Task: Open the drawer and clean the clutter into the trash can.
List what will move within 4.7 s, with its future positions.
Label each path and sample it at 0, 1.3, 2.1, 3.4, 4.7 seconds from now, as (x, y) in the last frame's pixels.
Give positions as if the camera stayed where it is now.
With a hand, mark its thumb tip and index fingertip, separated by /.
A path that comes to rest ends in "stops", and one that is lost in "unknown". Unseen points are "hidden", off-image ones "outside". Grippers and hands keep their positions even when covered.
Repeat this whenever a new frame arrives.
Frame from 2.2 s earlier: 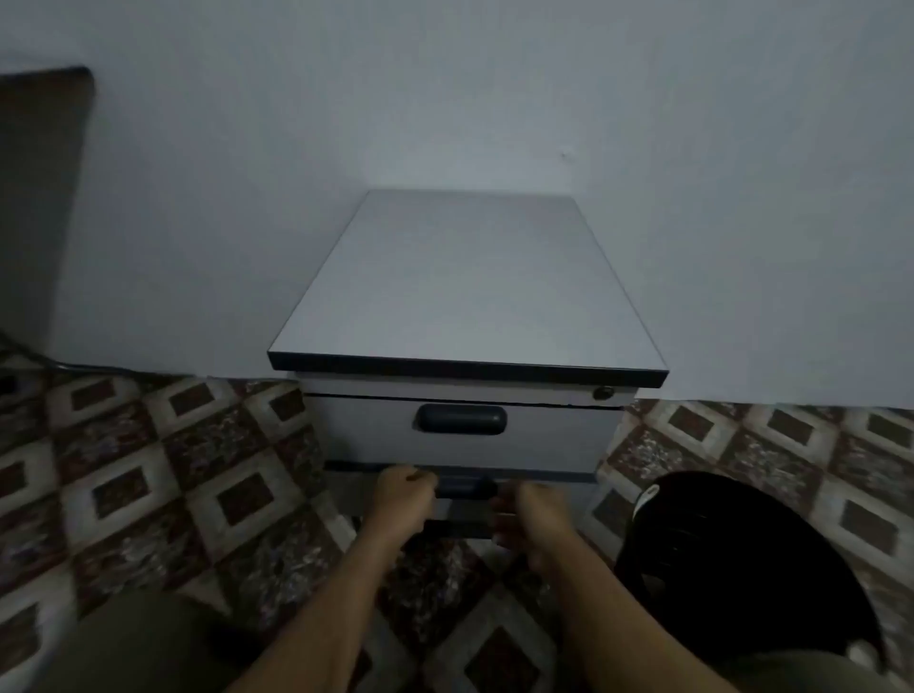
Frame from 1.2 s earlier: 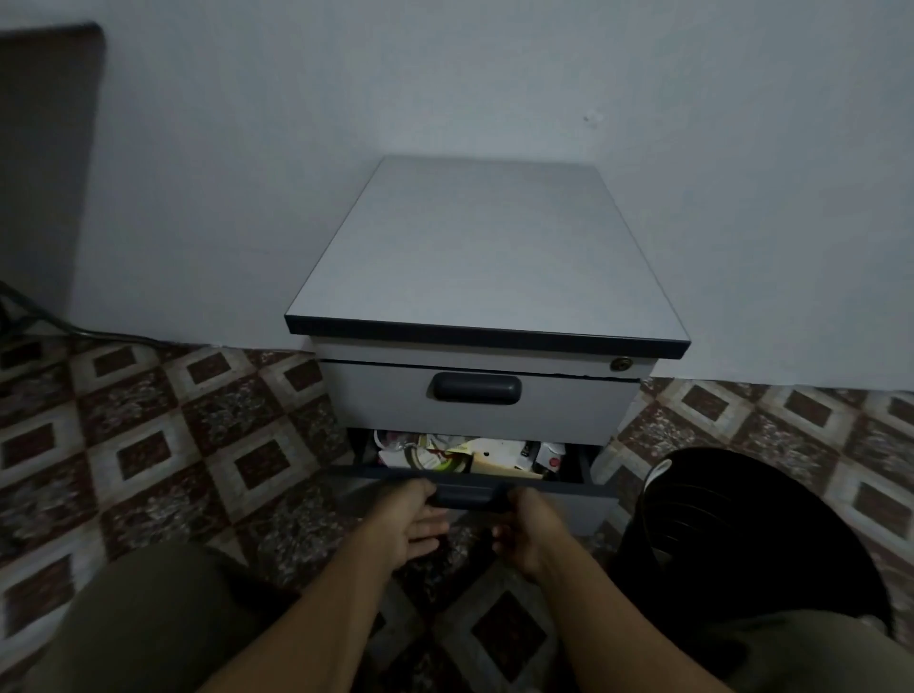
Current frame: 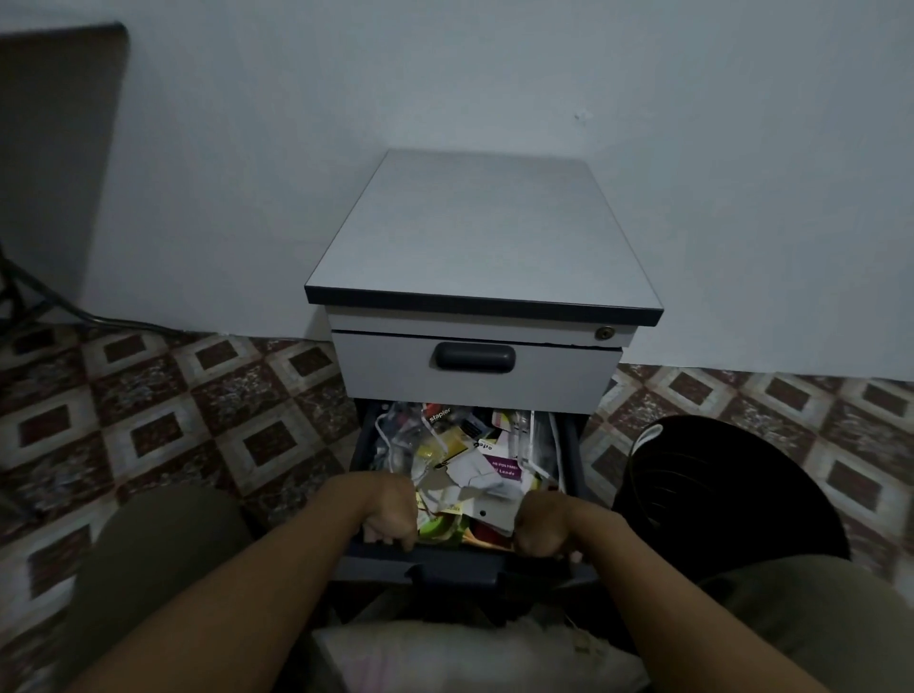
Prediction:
black trash can: (728, 503) (728, 503) (728, 503) (685, 434) (678, 447)
left hand: (412, 540)/(395, 538) (423, 536)/(409, 544) (640, 388)/(632, 391) (625, 433)/(596, 383) (509, 402)/(502, 412)
right hand: (528, 542)/(534, 547) (514, 562)/(525, 569) (701, 421)/(701, 439) (752, 466)/(758, 474) (604, 390)/(606, 409)

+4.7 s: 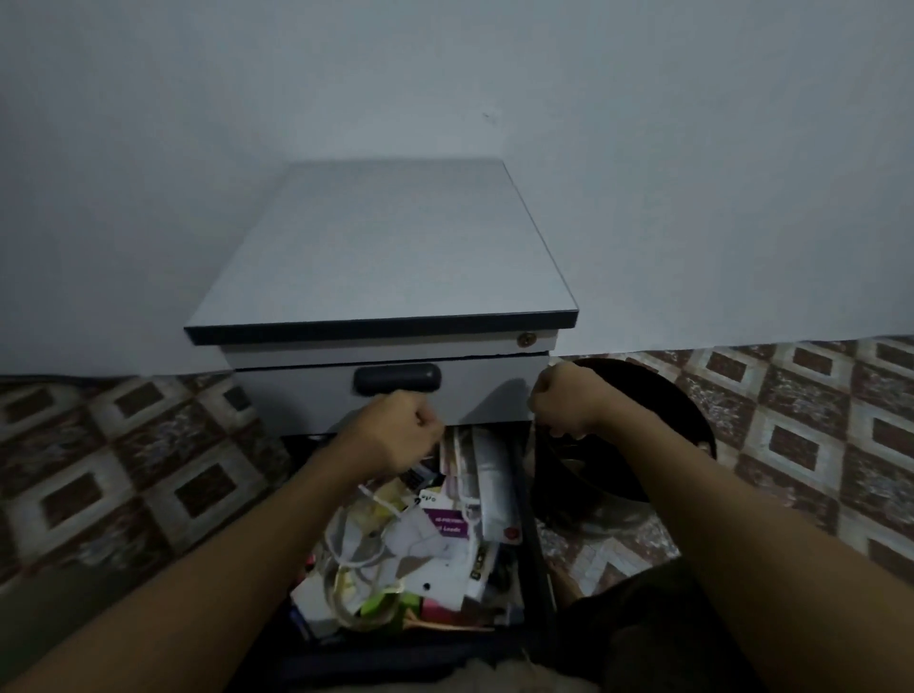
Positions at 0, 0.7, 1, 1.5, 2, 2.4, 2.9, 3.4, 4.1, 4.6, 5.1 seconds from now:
bunch of white, red and purple packaging: (471, 517) (471, 517) (471, 517) (469, 506) (460, 519) (466, 520) (458, 528) (461, 530) (459, 531) (451, 525) (461, 524)
bunch of clear, white and yellow packaging: (378, 532) (378, 532) (376, 520) (376, 519) (375, 523) (364, 525) (368, 530) (362, 534) (366, 531) (367, 530) (351, 540)
left hand: (440, 424)/(434, 435) (351, 492)/(332, 503) (379, 515)/(368, 527) (375, 518)/(367, 515) (375, 512)/(376, 513) (354, 511)/(355, 515) (366, 494)/(368, 509) (363, 500)/(356, 509) (371, 484)/(370, 503) (373, 482)/(370, 498) (347, 492)/(342, 499)
right hand: (537, 398)/(542, 417) (444, 509)/(488, 476) (440, 497)/(476, 482) (450, 495)/(489, 484) (449, 503)/(458, 494) (453, 504)/(459, 502) (452, 501)/(454, 493) (451, 505)/(477, 494) (441, 511)/(481, 509) (430, 500)/(451, 494) (450, 507)/(455, 501)

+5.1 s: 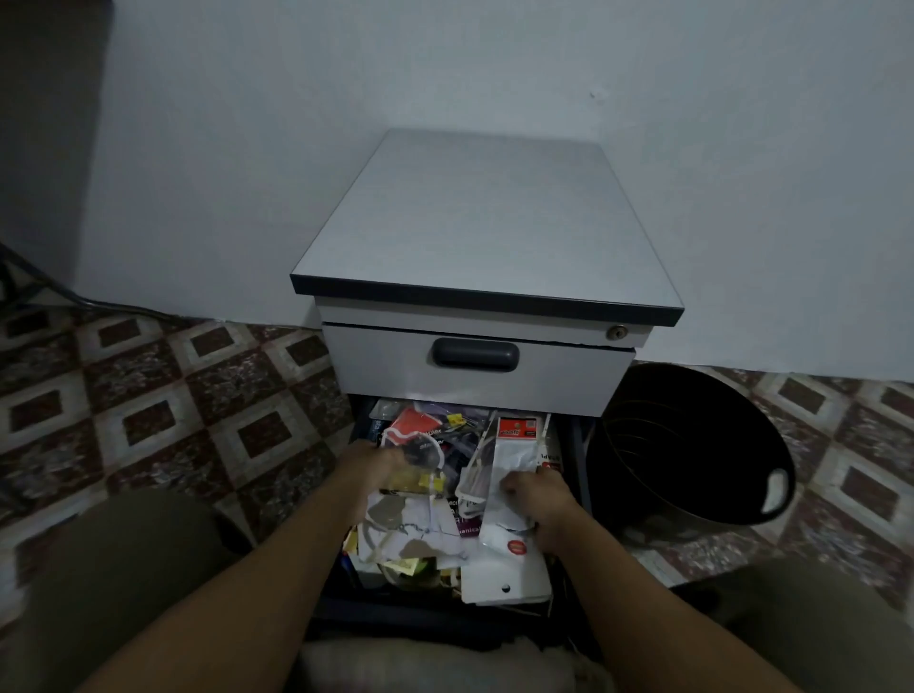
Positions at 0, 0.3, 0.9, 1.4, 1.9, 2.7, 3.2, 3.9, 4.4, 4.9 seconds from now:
bunch of white, red and purple packaging: (506, 509) (510, 505) (529, 513) (535, 513) (567, 512) (675, 507) (688, 496) (720, 477) (697, 505) (697, 505)
bunch of clear, white and yellow packaging: (406, 504) (392, 505) (378, 516) (377, 515) (387, 517) (422, 521) (473, 495) (574, 500) (595, 491) (645, 470)
left hand: (405, 458)/(397, 464) (400, 466)/(388, 465) (377, 486)/(373, 480) (385, 490)/(373, 483) (399, 494)/(394, 490) (436, 494)/(438, 498) (489, 461)/(485, 468) (602, 451)/(597, 459) (622, 438)/(615, 447) (677, 417)/(660, 420)
right hand: (503, 490)/(507, 485) (508, 487)/(511, 490) (537, 506)/(534, 509) (535, 509)/(527, 512) (563, 502)/(554, 508) (679, 489)/(689, 500) (689, 471)/(708, 479) (736, 453)/(757, 456) (753, 425)/(757, 440) (770, 428)/(758, 436)

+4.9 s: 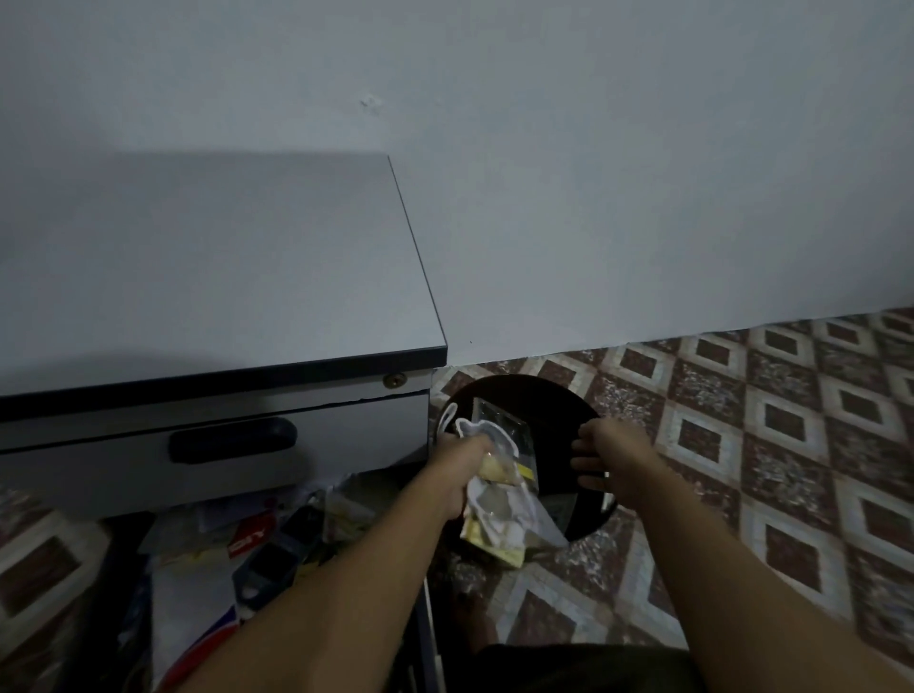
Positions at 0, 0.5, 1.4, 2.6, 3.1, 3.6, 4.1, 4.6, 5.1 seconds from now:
bunch of lilac, white and red packaging cards: (197, 600) (197, 600) (197, 600) (232, 580) (233, 582) (230, 578) (224, 571) (215, 583) (212, 586)
bunch of clear and black plastic packaging: hidden hidden (339, 576) (330, 595) (318, 590) (288, 569) (278, 567) (303, 605) (313, 622)
small yellow and black box: hidden hidden (241, 682) (241, 682) (241, 682) (241, 682) (259, 651) (297, 688) outside
left hand: (497, 444)/(489, 446) (479, 429)/(473, 447) (181, 574)/(166, 586) (220, 589)/(215, 581) (240, 580)/(218, 585) (243, 604)/(221, 575) (234, 590)/(210, 582) (197, 604)/(169, 572) (196, 618)/(180, 587)
right hand: (585, 432)/(578, 441) (544, 434)/(540, 444) (340, 537)/(368, 518) (324, 578)/(342, 583) (309, 541)/(331, 578) (274, 604)/(272, 608) (277, 587)/(275, 583) (322, 633)/(319, 622) outside

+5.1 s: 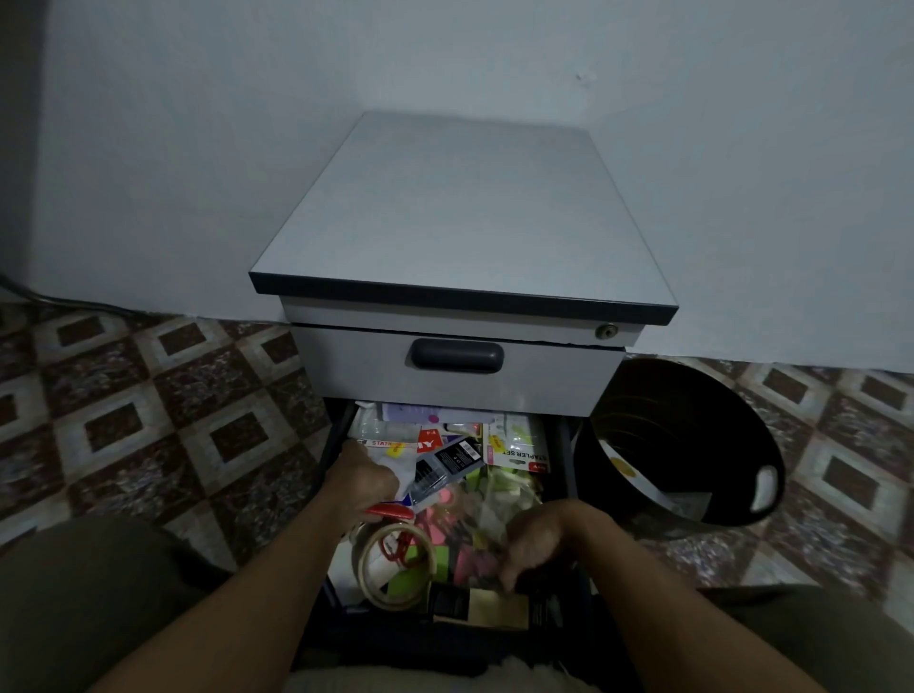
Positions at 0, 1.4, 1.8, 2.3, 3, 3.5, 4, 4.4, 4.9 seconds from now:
bunch of lilac, white and red packaging cards: (403, 472) (400, 470) (405, 473) (422, 471) (432, 436) (425, 444) (420, 461) (407, 475) (399, 492)
bunch of clear and black plastic packaging: (496, 517) (510, 475) (493, 487) (487, 494) (489, 490) (489, 493) (490, 495) (505, 508) (517, 501)
small yellow and black box: (486, 607) (510, 532) (478, 548) (448, 551) stops
dark blue spoon packaging card: hidden hidden hidden hidden hidden hidden (451, 421) (430, 436) (430, 457)
left hand: (395, 490)/(377, 466) (393, 486)/(381, 462) (411, 489)/(385, 450) (431, 454)/(423, 463) (428, 417)/(429, 429) (419, 416)/(418, 419) (403, 434)/(394, 444) (383, 458)/(380, 467) (373, 476)/(376, 481)
right hand: (495, 587)/(508, 587) (504, 519)/(506, 517) (465, 527)/(485, 517) (460, 509)/(478, 520) (467, 510)/(486, 510) (467, 510)/(485, 507) (480, 506)/(494, 496) (495, 516)/(494, 515) (516, 510)/(514, 513)

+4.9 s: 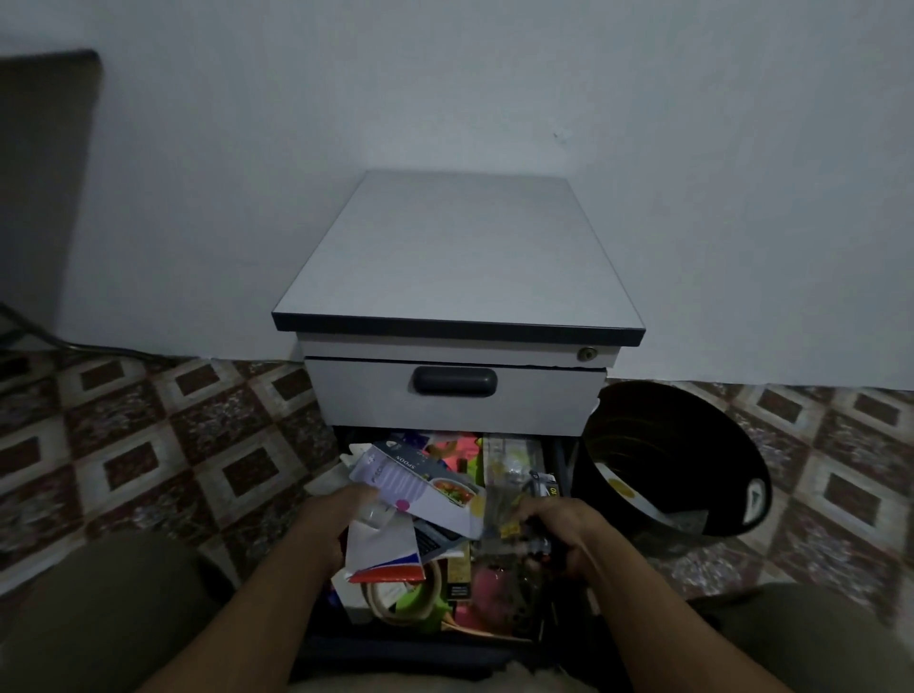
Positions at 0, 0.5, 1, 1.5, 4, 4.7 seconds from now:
bunch of lilac, white and red packaging cards: (404, 510) (408, 522) (459, 524) (589, 503) (622, 480) (622, 480)
bunch of clear and black plastic packaging: (514, 514) (543, 529) (609, 506) (723, 471) (667, 484) (667, 484)
dark blue spoon packaging card: (433, 476) (461, 475) hidden hidden (465, 458) (469, 460)
left hand: (380, 496)/(383, 501) (373, 502)/(374, 512) (440, 503)/(442, 508) (575, 478)/(571, 482) (417, 469)/(412, 480) (425, 457)/(426, 456)
right hand: (514, 524)/(512, 528) (543, 527)/(538, 532) (605, 514)/(606, 527) (723, 475)/(727, 484) (510, 466)/(513, 469) (486, 477)/(497, 492)

